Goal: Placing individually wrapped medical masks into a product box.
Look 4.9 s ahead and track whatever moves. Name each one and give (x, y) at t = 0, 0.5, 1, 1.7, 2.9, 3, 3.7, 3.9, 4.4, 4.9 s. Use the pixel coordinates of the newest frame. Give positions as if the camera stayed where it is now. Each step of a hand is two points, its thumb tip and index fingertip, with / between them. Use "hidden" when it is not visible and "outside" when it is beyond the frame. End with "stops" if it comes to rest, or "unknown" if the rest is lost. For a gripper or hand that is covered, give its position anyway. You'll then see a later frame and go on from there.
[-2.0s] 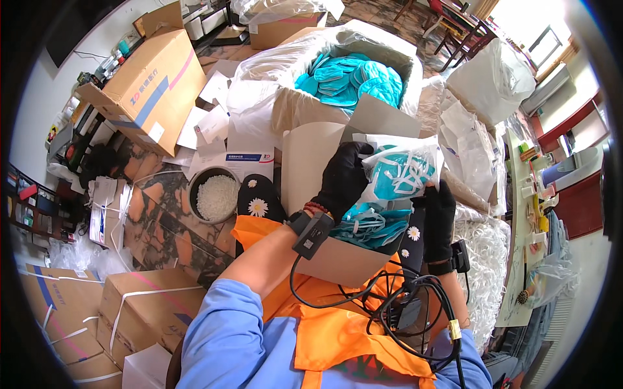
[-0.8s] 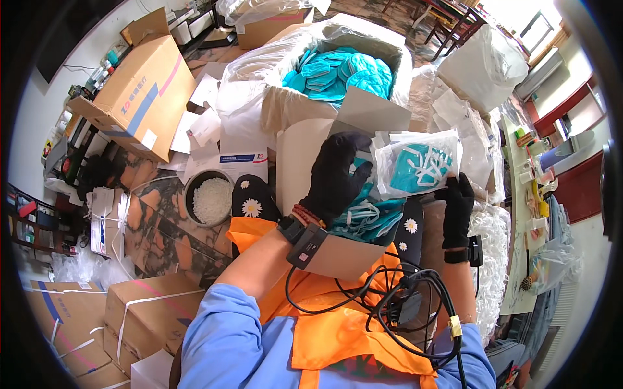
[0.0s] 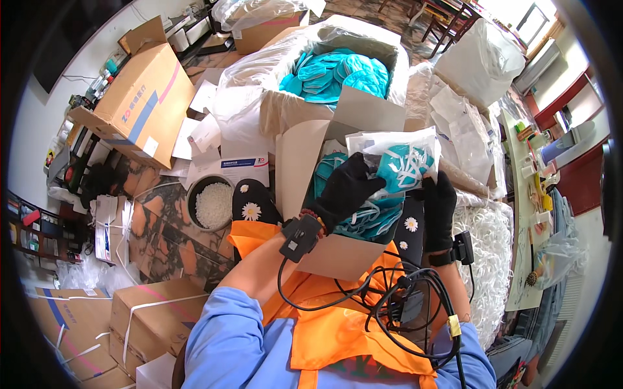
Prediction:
clear and white plastic mask wrappers: (395, 160) (390, 161) (439, 151) (424, 175) (411, 185) (411, 184) (405, 185) (407, 185) (394, 191) (482, 130)
teal folded mask: (404, 167) (391, 167) (368, 177) (336, 171) stops
teal folded mask: hidden hidden hidden (403, 146) (384, 181) (385, 181) (380, 171) (379, 169) (376, 163) (360, 165)
left hand: (380, 181)/(378, 162) (385, 185)/(382, 169) (363, 176)/(352, 163) (392, 179)/(391, 163) (382, 179)/(383, 162) (381, 181)/(383, 162) (372, 180)/(380, 161) (374, 181)/(384, 163) (359, 188)/(363, 167) (346, 160)/(341, 153)
right hand: (426, 177)/(424, 175) (423, 177)/(421, 175) (465, 173)/(459, 167) (448, 178)/(441, 166) (433, 184)/(426, 176) (432, 183)/(425, 176) (432, 180)/(426, 170) (433, 181)/(429, 171) (431, 182)/(427, 173) (491, 150)/(498, 148)

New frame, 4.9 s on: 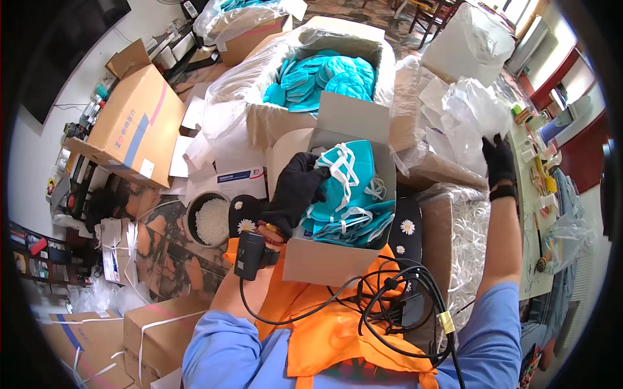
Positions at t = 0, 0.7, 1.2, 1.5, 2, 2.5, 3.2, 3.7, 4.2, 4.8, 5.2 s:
clear and white plastic mask wrappers: (474, 119) (457, 130) stops
teal folded mask: (314, 188) (314, 188) (349, 185) (340, 184) (343, 211) (365, 212) (350, 206) (316, 171) (336, 185) (314, 171) (301, 167)
teal folded mask: (346, 173) (337, 198) (321, 206) (326, 205) (330, 203) (347, 189) (340, 179) (381, 158) (342, 161) (315, 151) (306, 153)
left hand: (330, 170)/(325, 163) (319, 213)/(330, 204) (311, 204)/(311, 188) (318, 194)/(318, 179) (330, 186)/(324, 173) (348, 179)/(343, 132) (332, 185)/(330, 161) (295, 153)/(307, 156) (319, 168)/(330, 157) (306, 146)/(314, 141) (290, 148)/(296, 151)
right hand: (486, 139)/(494, 136) (354, 177)/(355, 152) (370, 173)/(364, 159) (371, 164)/(369, 152) (382, 168)/(373, 156) (361, 189)/(358, 169) (369, 181)/(368, 164) (412, 186)/(404, 163) (368, 168)/(362, 158) (370, 170)/(373, 140) (325, 208)/(322, 210)

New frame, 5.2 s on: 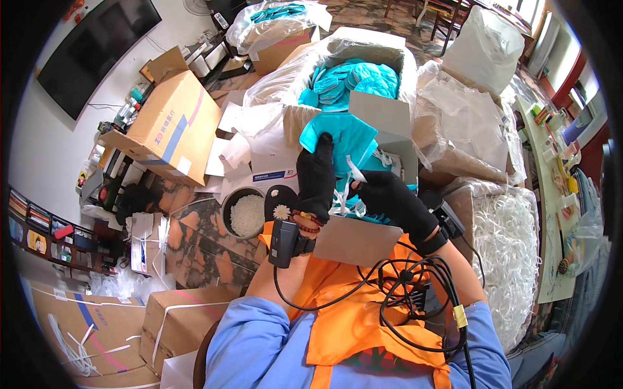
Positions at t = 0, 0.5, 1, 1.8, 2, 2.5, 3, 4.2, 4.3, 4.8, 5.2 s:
teal folded mask: (338, 139) (346, 138) (361, 157) (353, 147) (346, 149) (360, 169) (346, 156) (395, 179) (398, 187) (397, 160) (376, 187)
teal folded mask: (341, 141) (348, 140) (363, 159) (354, 148) (347, 150) (360, 170) (346, 157) (399, 180) (401, 188) (400, 162) (378, 188)
left hand: (328, 135)/(332, 140) (335, 133)/(336, 137) (354, 152)/(354, 156) (360, 154)/(367, 161) (362, 168)/(360, 166) (370, 181)/(378, 187) (347, 166)/(351, 177) (397, 198)/(397, 198) (399, 204)/(397, 203) (361, 164)/(349, 167) (362, 169)/(360, 160)
right hand: (356, 186)/(354, 191) (352, 179)/(350, 186) (400, 160)/(394, 160) (372, 169)/(368, 173) (367, 178)/(367, 190) (410, 151)/(414, 165) (378, 169)/(383, 176) (450, 127)/(438, 137) (417, 144)/(400, 154) (408, 156)/(400, 156) (412, 160)/(405, 160)

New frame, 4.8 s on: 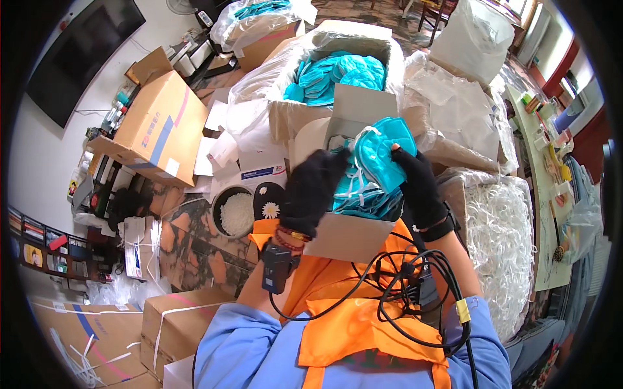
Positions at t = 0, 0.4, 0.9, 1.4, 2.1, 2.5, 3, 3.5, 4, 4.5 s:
teal folded mask: (384, 153) (364, 181) (350, 196) (302, 174) (312, 176) (357, 163) (344, 77) hidden hidden hidden
teal folded mask: (386, 154) (366, 182) (351, 198) (303, 175) (313, 177) (357, 165) (346, 78) hidden hidden hidden
bunch of white elastic straps: hidden hidden hidden hidden hidden (370, 205) (391, 146) (401, 147) (408, 163) (409, 168)
left hand: (346, 158)/(334, 161) (348, 163)/(346, 154) (349, 167)/(348, 164) (302, 129)/(307, 127) (301, 145)/(305, 137) (351, 161)/(347, 144) (354, 98)/(354, 85) (388, 183)/(397, 176) (381, 176)/(395, 187) (388, 195)/(395, 202)
right hand: (395, 148)/(386, 148) (399, 152)/(392, 152) (362, 176)/(362, 177) (353, 209)/(354, 206) (339, 230)/(335, 215) (363, 159)/(360, 164) (399, 130)/(389, 129) (424, 126)/(411, 117) (437, 123)/(418, 124) (437, 126)/(417, 131)

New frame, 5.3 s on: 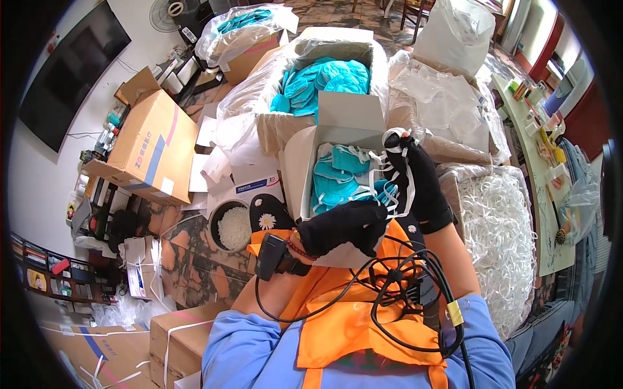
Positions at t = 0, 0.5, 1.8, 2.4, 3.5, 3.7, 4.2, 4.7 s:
bunch of white elastic straps: (395, 173) (405, 150) (378, 171) (371, 171) (362, 191) (366, 194) (371, 184) (372, 191)
left hand: (380, 214)/(377, 230) (288, 151)/(304, 166) (360, 194)/(363, 183) (365, 186)/(364, 182) (358, 192)/(357, 188) (360, 197)/(361, 191) (378, 193)/(373, 188) (366, 188)/(369, 175)
right hand: (407, 138)/(392, 143) (416, 151)/(407, 143) (386, 169)/(378, 163) (384, 164)/(376, 163) (359, 205)/(351, 195) (367, 204)/(360, 204) (372, 194)/(369, 203) (374, 197)/(367, 202)

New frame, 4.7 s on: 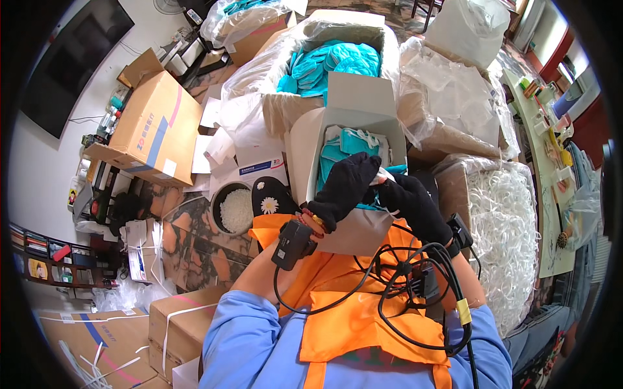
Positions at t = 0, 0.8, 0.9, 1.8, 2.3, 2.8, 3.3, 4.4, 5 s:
bunch of white elastic straps: (383, 177) (395, 183) (395, 180) (387, 165) (401, 164) (410, 180) (409, 155) (408, 191) (390, 180)
left hand: (376, 174)/(379, 161) (391, 179)/(392, 185) (392, 184)/(389, 188) (374, 170)/(377, 166) (380, 176)/(381, 183) (378, 179)/(375, 181) (393, 186)/(392, 187) (402, 192)/(409, 182) (384, 189)/(385, 164)
right hand: (385, 184)/(376, 188) (398, 181)/(387, 189) (399, 178)/(387, 186) (388, 177)/(379, 183) (399, 171)/(389, 179) (431, 158)/(420, 167) (418, 151)/(409, 158) (404, 199)/(405, 204) (410, 165)/(403, 185)

